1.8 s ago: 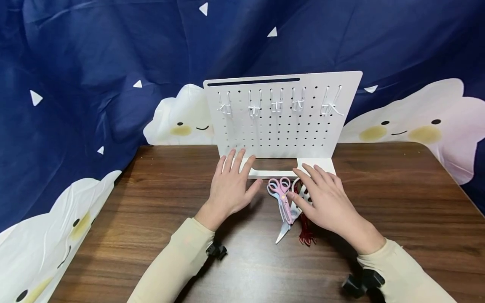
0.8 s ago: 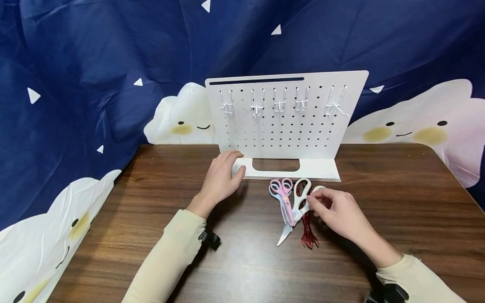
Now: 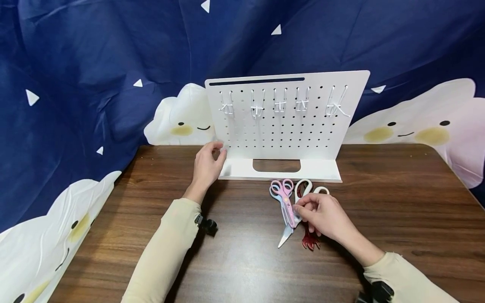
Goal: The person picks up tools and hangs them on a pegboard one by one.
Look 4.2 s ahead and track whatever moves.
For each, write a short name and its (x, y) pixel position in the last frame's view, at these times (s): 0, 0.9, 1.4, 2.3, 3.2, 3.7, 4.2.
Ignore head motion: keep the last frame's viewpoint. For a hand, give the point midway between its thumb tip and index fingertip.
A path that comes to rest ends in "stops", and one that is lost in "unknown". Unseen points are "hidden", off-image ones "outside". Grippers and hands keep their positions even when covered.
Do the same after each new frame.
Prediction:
pink scissors: (286, 199) (286, 200) (283, 198) (277, 189) (265, 172) (258, 159) (249, 148)
right hand: (301, 207) (290, 207) (290, 209) (287, 197) (274, 175) (266, 160) (258, 150)

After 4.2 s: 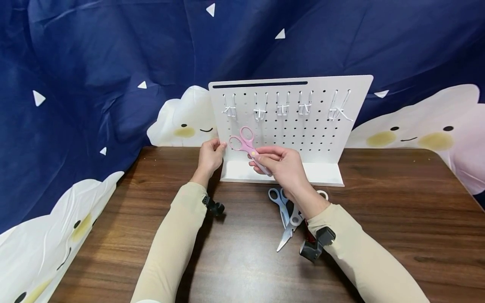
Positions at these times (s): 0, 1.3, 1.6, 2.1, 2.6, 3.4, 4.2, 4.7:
pink scissors: (251, 151) (229, 134) (229, 133) (231, 131) (233, 127) stops
right hand: (260, 153) (240, 136) (239, 136) (240, 135) (241, 134) (247, 137) (254, 141) (261, 149)

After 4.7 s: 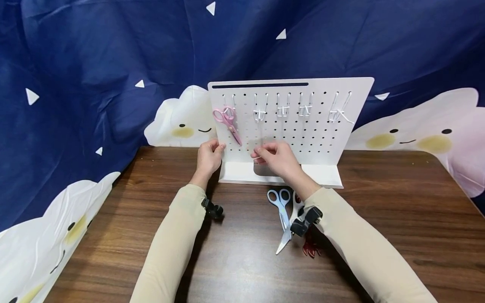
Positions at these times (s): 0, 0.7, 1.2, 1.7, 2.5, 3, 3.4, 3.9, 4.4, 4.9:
right hand: (260, 150) (270, 161) (281, 171) (286, 183) (296, 201) (300, 213) (303, 221) (310, 223) (318, 215) (319, 214)

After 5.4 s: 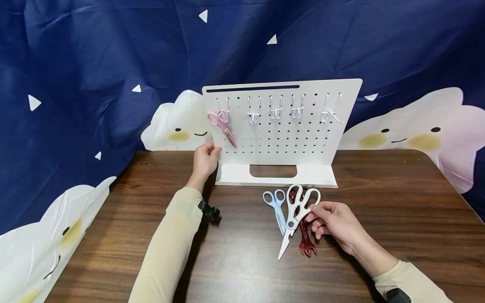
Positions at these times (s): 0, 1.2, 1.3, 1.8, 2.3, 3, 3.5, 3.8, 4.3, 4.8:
large white kitchen scissors: (293, 221) (294, 210) (293, 209) (286, 200) (284, 191) (275, 183) (269, 177) (266, 174) (259, 169) (256, 166)
right hand: (313, 210) (311, 191) (310, 189) (302, 179) (297, 168) (287, 158) (279, 150) (275, 147) (268, 141) (266, 140)

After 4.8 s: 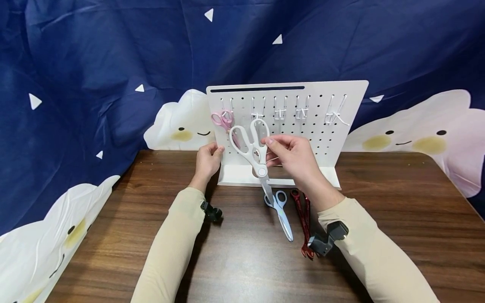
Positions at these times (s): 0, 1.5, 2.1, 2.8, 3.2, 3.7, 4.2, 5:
large white kitchen scissors: (260, 167) (258, 152) (259, 148) stops
right hand: (270, 141) (268, 132) (268, 129) (270, 132) (272, 133) (275, 133) (277, 140) (286, 154)

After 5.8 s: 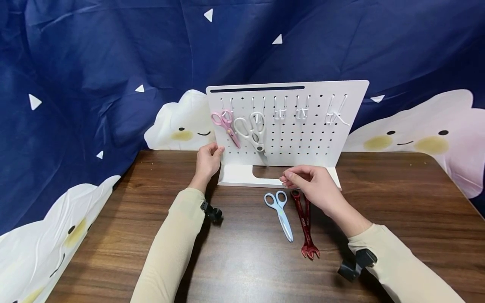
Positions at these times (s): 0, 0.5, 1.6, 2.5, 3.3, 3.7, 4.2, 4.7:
light blue scissors: (280, 212) (280, 212) (280, 212) (281, 213) (279, 217) (278, 216) (278, 212) (279, 201)
right hand: (290, 175) (289, 190) (286, 215) (288, 219) (290, 222) (288, 221) (288, 218) (290, 207)

